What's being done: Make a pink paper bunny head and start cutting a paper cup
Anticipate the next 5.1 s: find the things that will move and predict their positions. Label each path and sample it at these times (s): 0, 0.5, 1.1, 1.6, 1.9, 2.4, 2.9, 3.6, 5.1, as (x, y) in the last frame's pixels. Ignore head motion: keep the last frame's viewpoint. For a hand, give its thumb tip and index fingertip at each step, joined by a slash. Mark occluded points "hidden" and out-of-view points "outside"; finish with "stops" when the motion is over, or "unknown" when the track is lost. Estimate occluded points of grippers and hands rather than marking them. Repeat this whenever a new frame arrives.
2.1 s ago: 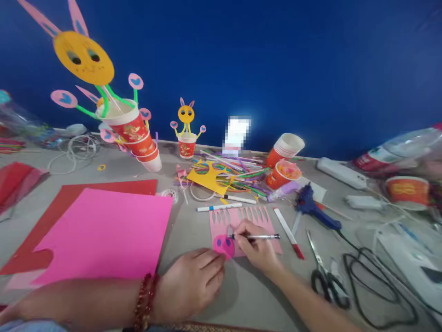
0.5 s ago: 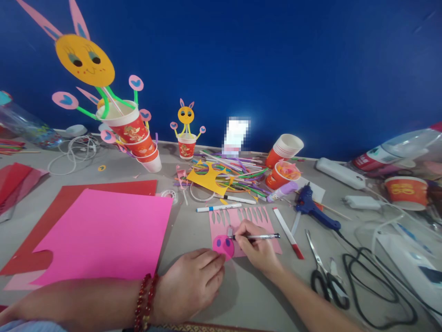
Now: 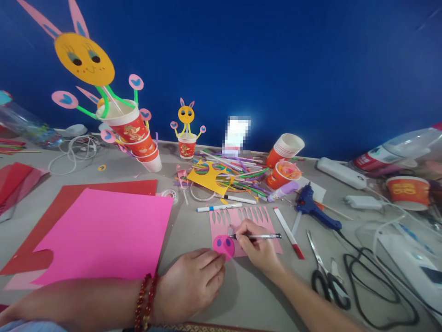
thin black pen: (256, 237) (257, 237) (258, 237) (256, 236) (258, 237) (257, 236) (263, 233) (260, 252) (255, 258)
right hand: (240, 234)/(242, 242) (240, 235)/(242, 243) (241, 237)/(243, 244) (241, 235)/(243, 243) (241, 234)/(243, 242) (241, 234)/(243, 242) (246, 231)/(247, 240) (240, 247)/(241, 252) (236, 250)/(236, 260)

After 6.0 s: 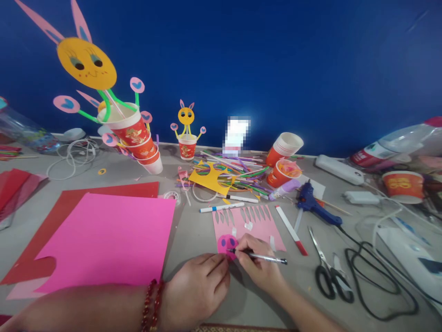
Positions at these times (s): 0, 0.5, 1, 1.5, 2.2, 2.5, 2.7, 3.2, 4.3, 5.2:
thin black pen: (258, 255) (259, 256) (259, 256) (260, 255) (261, 255) (261, 254) (260, 254) (263, 254) (286, 229) (348, 234)
right hand: (241, 250)/(241, 259) (241, 249)/(242, 260) (242, 249)/(242, 260) (243, 250)/(245, 261) (244, 248)/(245, 258) (244, 247)/(245, 258) (244, 247)/(245, 258) (246, 248)/(247, 258) (266, 216)/(265, 217) (334, 217)/(330, 209)

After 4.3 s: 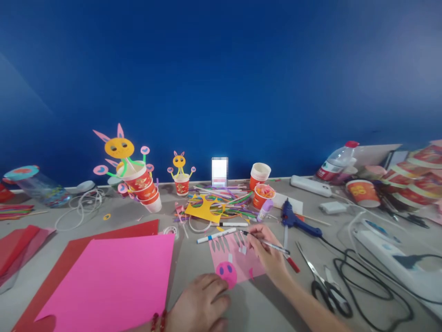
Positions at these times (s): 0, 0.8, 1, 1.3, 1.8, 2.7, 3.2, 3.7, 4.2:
thin black pen: (266, 243) (304, 235) (296, 238) (288, 240) (271, 241) (272, 240) (266, 241) (201, 232) hidden
right hand: (249, 233)/(250, 235) (294, 224)/(292, 218) (284, 229)/(281, 224) (275, 231)/(272, 229) (261, 235)/(257, 236) (262, 235)/(257, 236) (258, 239)/(254, 244) (262, 234)/(259, 228) (252, 243)/(248, 247)

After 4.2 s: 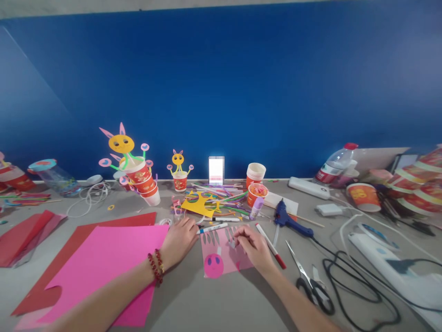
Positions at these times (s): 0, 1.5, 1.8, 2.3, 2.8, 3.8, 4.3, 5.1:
white marker with blue band: (211, 229) (238, 239) (218, 240) (218, 247) (217, 248) (223, 241) (217, 266) (201, 288)
left hand: (200, 234)/(197, 235) (203, 287)/(201, 288) (200, 291)/(206, 287) (201, 290)/(207, 286) (201, 292)/(207, 286) (201, 289)/(206, 284) (200, 279)/(202, 279) (196, 319)/(194, 294)
right hand: (239, 237)/(235, 241) (230, 243)/(229, 244) (218, 253)/(219, 256) (217, 258)/(218, 264) (217, 259)/(216, 266) (220, 251)/(220, 255) (211, 275)/(212, 280) (217, 290)/(218, 304)

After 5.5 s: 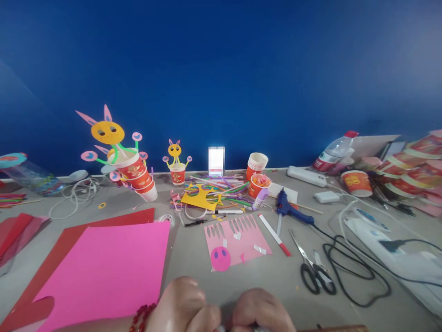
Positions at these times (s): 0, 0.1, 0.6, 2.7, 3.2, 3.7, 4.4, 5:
white marker with blue band: (231, 309) (231, 310) (237, 319) (216, 218) (208, 218) stops
white acrylic marker with black band: (229, 212) (229, 212) (229, 212) hidden (265, 331) outside (259, 327) (258, 308)
left hand: (219, 329)/outside (220, 324)/(212, 327) (229, 331)/(211, 309) (210, 224)/(207, 220) (209, 280)/(218, 252) (235, 327)/(224, 327) (228, 325)/(216, 320) (233, 315)/(224, 304)

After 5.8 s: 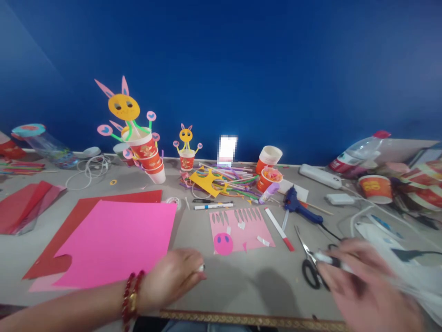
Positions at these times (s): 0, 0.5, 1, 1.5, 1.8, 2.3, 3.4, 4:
white acrylic marker with black band: (249, 258) (245, 241) (243, 243) stops
left hand: (206, 273)/(197, 279) (214, 276)/(213, 265) stops

